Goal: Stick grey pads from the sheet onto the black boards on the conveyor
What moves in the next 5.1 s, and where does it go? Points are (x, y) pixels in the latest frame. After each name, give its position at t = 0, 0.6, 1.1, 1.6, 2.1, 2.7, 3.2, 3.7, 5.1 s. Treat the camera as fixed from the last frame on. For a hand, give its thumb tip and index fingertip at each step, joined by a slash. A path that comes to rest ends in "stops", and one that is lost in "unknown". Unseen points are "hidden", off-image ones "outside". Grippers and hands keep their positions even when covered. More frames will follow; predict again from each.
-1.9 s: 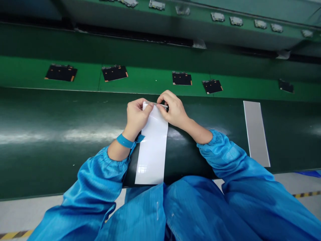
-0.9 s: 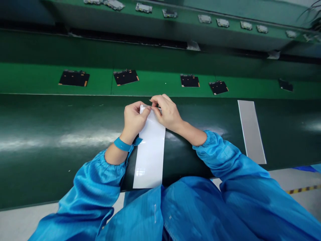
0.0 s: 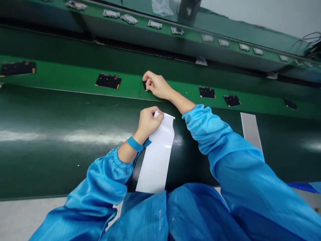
white backing sheet with grey pads: (157, 154) (156, 155) (156, 155) (155, 156) (154, 161) (155, 160) (154, 162) (155, 147) (159, 139)
left hand: (163, 114)/(161, 118) (163, 115)/(161, 118) (163, 115)/(161, 118) (162, 115)/(162, 119) (164, 119)/(164, 122) (164, 119)/(166, 121) (163, 119)/(163, 122) (155, 110)/(152, 114) (163, 110)/(158, 114)
right hand: (151, 88)/(144, 83) (157, 89)/(152, 86) (162, 90)/(156, 87) (152, 87)/(152, 81) (130, 89)/(130, 90) (139, 90)/(139, 91) (146, 91)/(147, 92) (156, 108)/(157, 111) unknown

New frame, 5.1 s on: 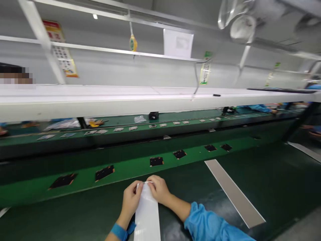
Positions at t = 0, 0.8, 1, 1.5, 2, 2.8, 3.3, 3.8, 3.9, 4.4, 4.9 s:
white backing sheet with grey pads: (147, 216) (152, 232) outside (153, 235) (155, 240) (155, 236) (153, 234) (150, 238) (150, 238) (151, 238) (152, 237)
left hand: (145, 182)/(144, 188) (148, 187)/(149, 191) (148, 186)/(149, 190) (148, 184)/(146, 190) (149, 186)/(145, 191) (149, 186)/(149, 192) stops

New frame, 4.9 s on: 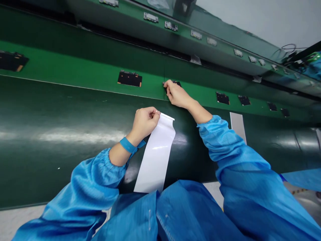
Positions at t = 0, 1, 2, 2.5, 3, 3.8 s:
white backing sheet with grey pads: (156, 154) (154, 156) (156, 155) (160, 149) (168, 150) (165, 152)
right hand: (169, 95)/(164, 88) (139, 85)/(136, 87) (153, 87)/(152, 88) (162, 111)/(160, 111) (161, 109)/(160, 116) (163, 111)/(157, 109)

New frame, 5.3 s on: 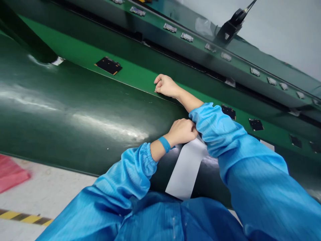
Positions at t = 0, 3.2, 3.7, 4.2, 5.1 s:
white backing sheet with grey pads: (187, 166) hidden (185, 171) (181, 170) (185, 168)
right hand: (157, 92)/(156, 84) (143, 83)/(143, 83) (152, 88)/(150, 84) (155, 89)/(159, 90) (167, 92)/(164, 94)

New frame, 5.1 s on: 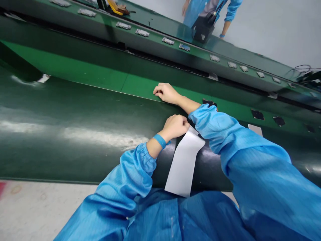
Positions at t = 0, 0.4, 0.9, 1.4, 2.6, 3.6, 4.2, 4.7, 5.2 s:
white backing sheet with grey pads: (184, 161) (184, 160) (184, 159) (185, 157) (177, 143) (179, 143) (180, 144) (173, 129) (200, 142)
left hand: (185, 124)/(185, 130) (185, 124)/(186, 129) (184, 124)/(185, 130) (184, 124)/(185, 129) (178, 110)/(179, 111) (180, 111)/(178, 115) (185, 110)/(180, 113) (168, 128)/(172, 112) (192, 165)/(210, 141)
right hand: (157, 94)/(154, 96) (165, 94)/(160, 96) (171, 96)/(166, 97) (175, 99)/(172, 99) (187, 102)/(186, 101) (196, 104)/(197, 100) (192, 118)/(192, 116) (217, 156)/(213, 137) (203, 149)/(202, 130)

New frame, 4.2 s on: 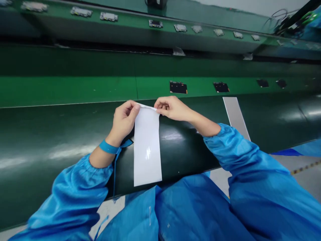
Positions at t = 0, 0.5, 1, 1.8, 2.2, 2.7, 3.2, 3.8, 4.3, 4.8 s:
white backing sheet with grey pads: (147, 145) (124, 137) (159, 142) (169, 160) (165, 162) (163, 165) (141, 170) (170, 146) (180, 141) (207, 130)
left hand: (142, 107)/(141, 110) (115, 139)/(114, 119) (158, 166)/(160, 143) (173, 147)/(157, 135) (166, 148)/(154, 137) (167, 153)/(148, 141) (143, 149)/(129, 143) (172, 142)/(158, 131) (184, 134)/(174, 139) (210, 119)/(195, 127)
right hand: (155, 112)/(155, 109) (176, 153)/(168, 134) (168, 146)/(159, 128) (190, 90)/(185, 91) (195, 90)/(192, 92) (201, 92)/(199, 91) (189, 121)/(188, 120) (186, 129)/(181, 129) (194, 130)/(194, 134) (221, 116)/(214, 121)

